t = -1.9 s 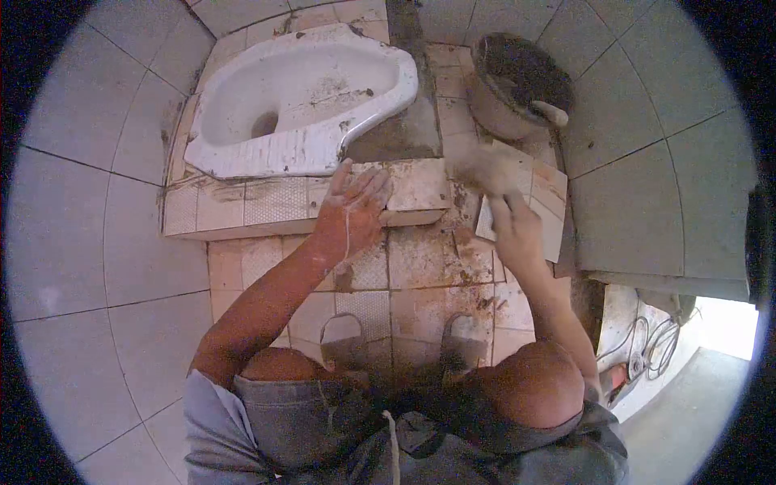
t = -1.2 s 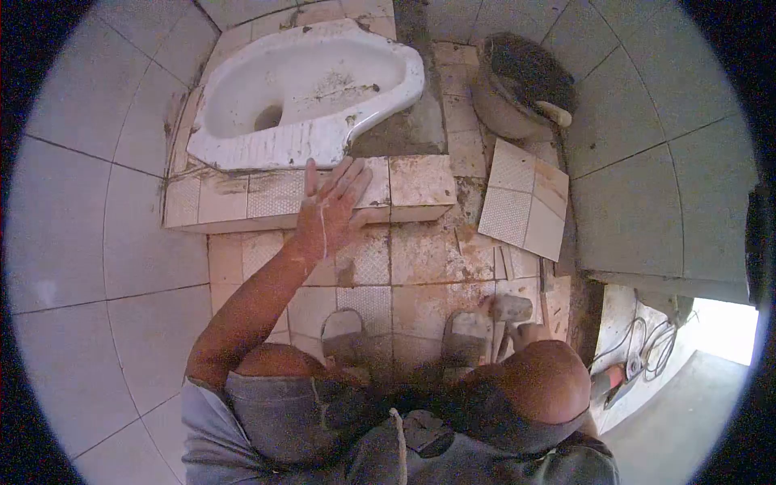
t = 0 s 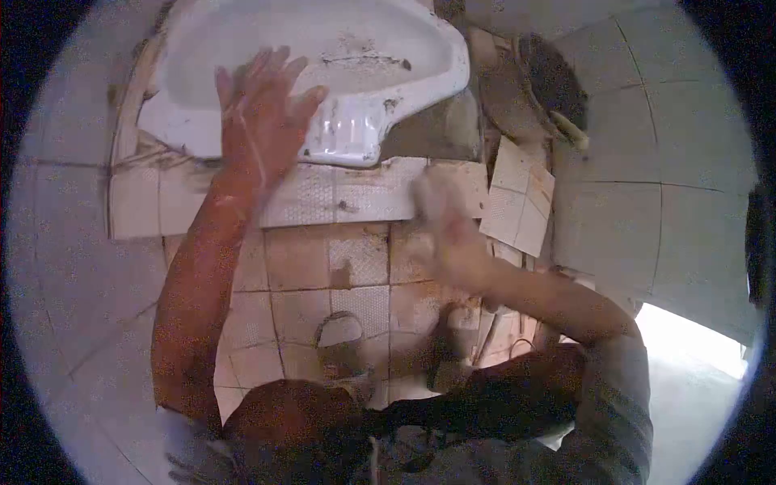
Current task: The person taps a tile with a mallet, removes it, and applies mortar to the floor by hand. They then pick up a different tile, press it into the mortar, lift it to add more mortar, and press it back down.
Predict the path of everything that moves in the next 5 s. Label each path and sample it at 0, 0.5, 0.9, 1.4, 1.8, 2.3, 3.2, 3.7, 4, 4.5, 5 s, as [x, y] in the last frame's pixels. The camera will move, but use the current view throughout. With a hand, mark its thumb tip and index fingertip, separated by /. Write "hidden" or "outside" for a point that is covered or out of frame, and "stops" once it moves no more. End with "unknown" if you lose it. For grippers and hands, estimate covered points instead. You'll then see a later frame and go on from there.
left hand: [315, 93]/[298, 59] [293, 94]/[286, 91] [293, 83]/[283, 91] [314, 83]/[310, 66] [434, 176]/[435, 155] [437, 173]/[431, 152] [444, 180]/[439, 155] [446, 218]/[465, 167] [430, 215]/[465, 171] [436, 219]/[465, 175] [429, 201]/[461, 171]
right hand: [414, 246]/[423, 199] [444, 224]/[430, 244] [430, 220]/[419, 226] [438, 221]/[432, 225] [446, 207]/[439, 223] [446, 206]/[437, 224] [444, 209]/[432, 230] [442, 208]/[430, 230] [444, 208]/[432, 229] [492, 219]/[476, 225] [501, 224]/[487, 230]

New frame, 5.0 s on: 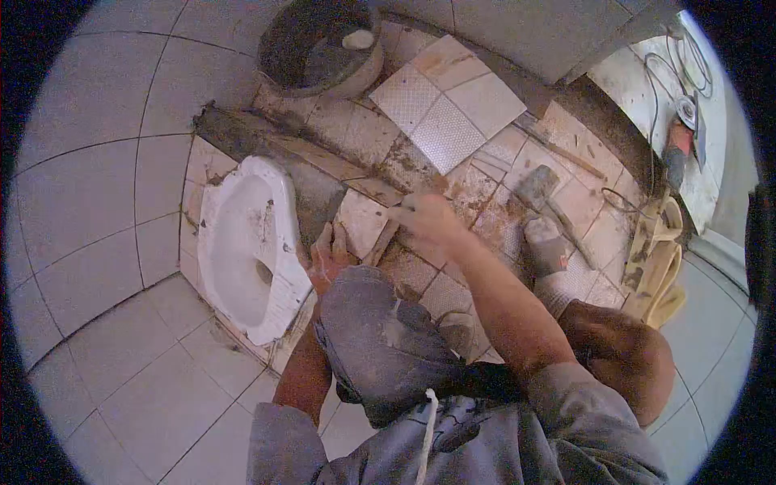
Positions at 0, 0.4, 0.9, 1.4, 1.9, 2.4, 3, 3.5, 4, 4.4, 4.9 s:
rubber mallet: [537, 188] [535, 187] [497, 193] [409, 250] [401, 257] [369, 241] [342, 242] [346, 239] [342, 245] [346, 242] [347, 238]
left hand: [356, 248]/[337, 225] [351, 244]/[336, 226] [342, 241]/[337, 226] [341, 239]/[337, 227] [359, 246]/[339, 227] [350, 245]/[340, 228] [350, 247]/[338, 229] [351, 249]/[337, 230] [354, 250]/[338, 230] stops
right hand: [392, 213]/[407, 211] [547, 185]/[557, 183] [509, 211]/[513, 202] [435, 245]/[430, 232] [441, 256]/[439, 246] [413, 259]/[410, 240] [366, 255]/[380, 240] [367, 268]/[375, 248] [374, 271]/[368, 248] [381, 263]/[382, 246] [370, 255]/[385, 245]

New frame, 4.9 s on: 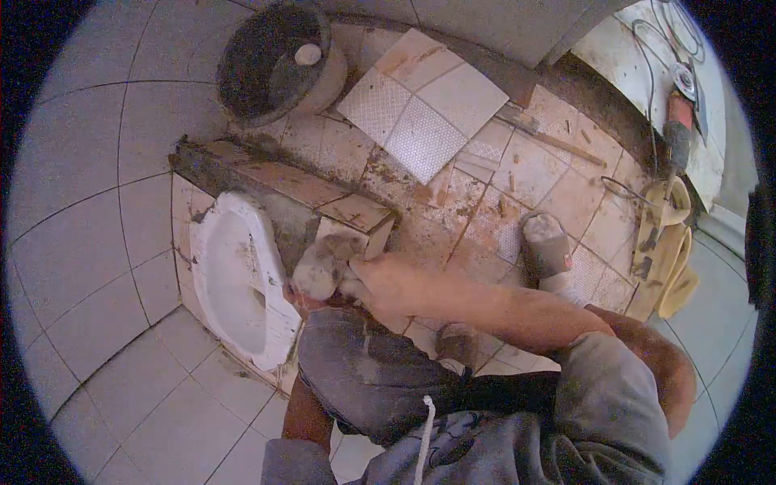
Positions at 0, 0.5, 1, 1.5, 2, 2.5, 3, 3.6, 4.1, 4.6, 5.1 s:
rubber mallet: [327, 268] [446, 116] [387, 182] [390, 183] [433, 231] [426, 232] [419, 245] [414, 249] [409, 248] [416, 239] [420, 238]
left hand: [343, 279]/[319, 261] [374, 258]/[352, 219] [378, 232]/[370, 222] [378, 236]/[371, 228] [385, 233]/[372, 228] [383, 230]/[375, 225] [378, 235]/[371, 218] [378, 238]/[373, 225] [379, 236]/[373, 222] [378, 237]/[373, 226] [376, 242]/[364, 216]
right hand: [348, 289]/[364, 274] [441, 157]/[450, 147] [406, 208]/[416, 204] [407, 218]/[416, 214] [426, 261]/[436, 248] [409, 256]/[417, 262] [405, 275]/[422, 264] [402, 281]/[410, 278] [404, 279]/[412, 272] [410, 269]/[418, 260] [415, 268]/[425, 264]

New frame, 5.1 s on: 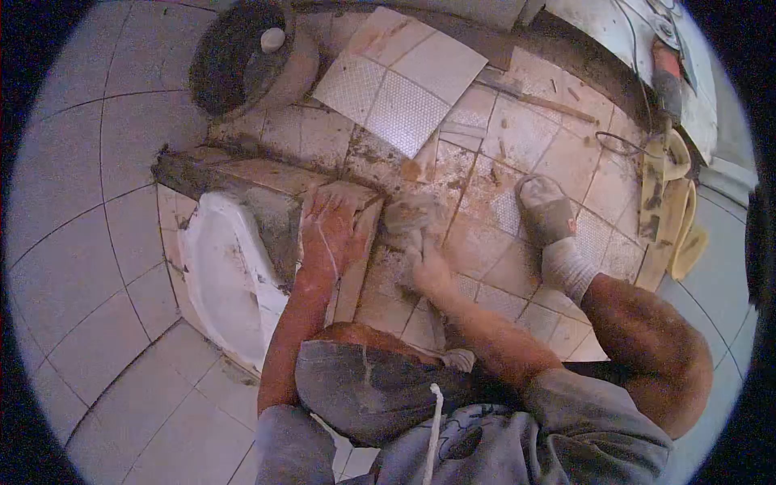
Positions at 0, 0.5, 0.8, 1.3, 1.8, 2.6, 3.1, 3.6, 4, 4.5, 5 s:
rubber mallet: [412, 217] [403, 224] [420, 207] [448, 198] stops
left hand: [363, 224]/[348, 198] [365, 218]/[354, 205] [357, 226]/[344, 193] [287, 267]/[252, 258] [266, 279]/[246, 269] [257, 276]/[241, 274] [266, 272]/[246, 274] [260, 271]/[242, 272] [259, 272]/[240, 276] [266, 272]/[242, 279] [255, 281]/[235, 287]
right hand: [411, 250]/[421, 244] [404, 254]/[416, 237] [429, 238]/[443, 222] [461, 231]/[471, 221] [457, 215]/[467, 212] [384, 212]/[384, 198] [388, 209]/[382, 185] [384, 212]/[376, 196] [377, 213]/[363, 203] [376, 169]/[361, 145] [288, 106]/[248, 77]

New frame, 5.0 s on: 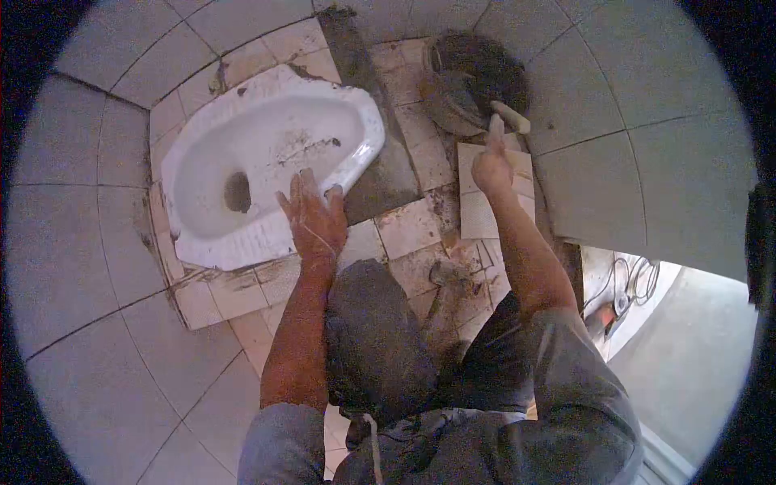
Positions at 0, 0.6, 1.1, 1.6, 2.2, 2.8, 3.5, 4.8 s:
left hand: [336, 194]/[306, 173] [330, 192]/[302, 175] [327, 195]/[314, 185] [326, 192]/[299, 179] [323, 192]/[299, 179] [326, 192]/[301, 180] [331, 195]/[316, 179] [283, 231]/[251, 230]
right hand: [481, 153]/[495, 117] [468, 245]/[484, 227] [372, 477]/[354, 464] [489, 364]/[479, 332] [455, 335]/[460, 331] [443, 327]/[445, 325] [503, 269]/[502, 269] [511, 223]/[499, 225]

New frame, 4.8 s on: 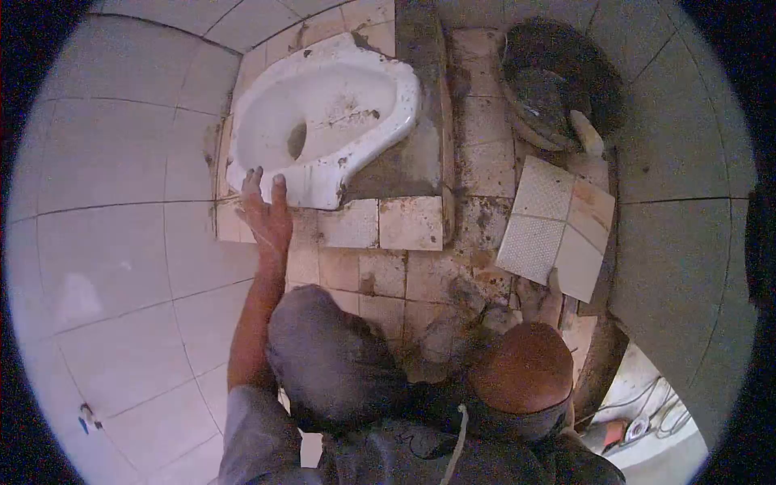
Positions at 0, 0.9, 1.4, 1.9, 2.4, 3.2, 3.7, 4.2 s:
large four-panel patterned tile: [558, 228] [584, 266] [499, 154] [386, 41] [401, 119] [431, 177] [437, 183] [397, 124]
left hand: [280, 182]/[258, 173] [362, 183]/[366, 166] [382, 156]/[390, 141] [230, 88]/[269, 71] [280, 129]/[301, 110] [341, 181]/[342, 180] [336, 176]/[347, 174] [314, 130]/[318, 128]
right hand: [554, 270]/[542, 267] [570, 341]/[580, 309] [482, 266]/[491, 234] [594, 112]/[578, 124] [468, 120]/[474, 117] [490, 180]/[496, 180] [501, 180]/[507, 189] [451, 113]/[457, 118]

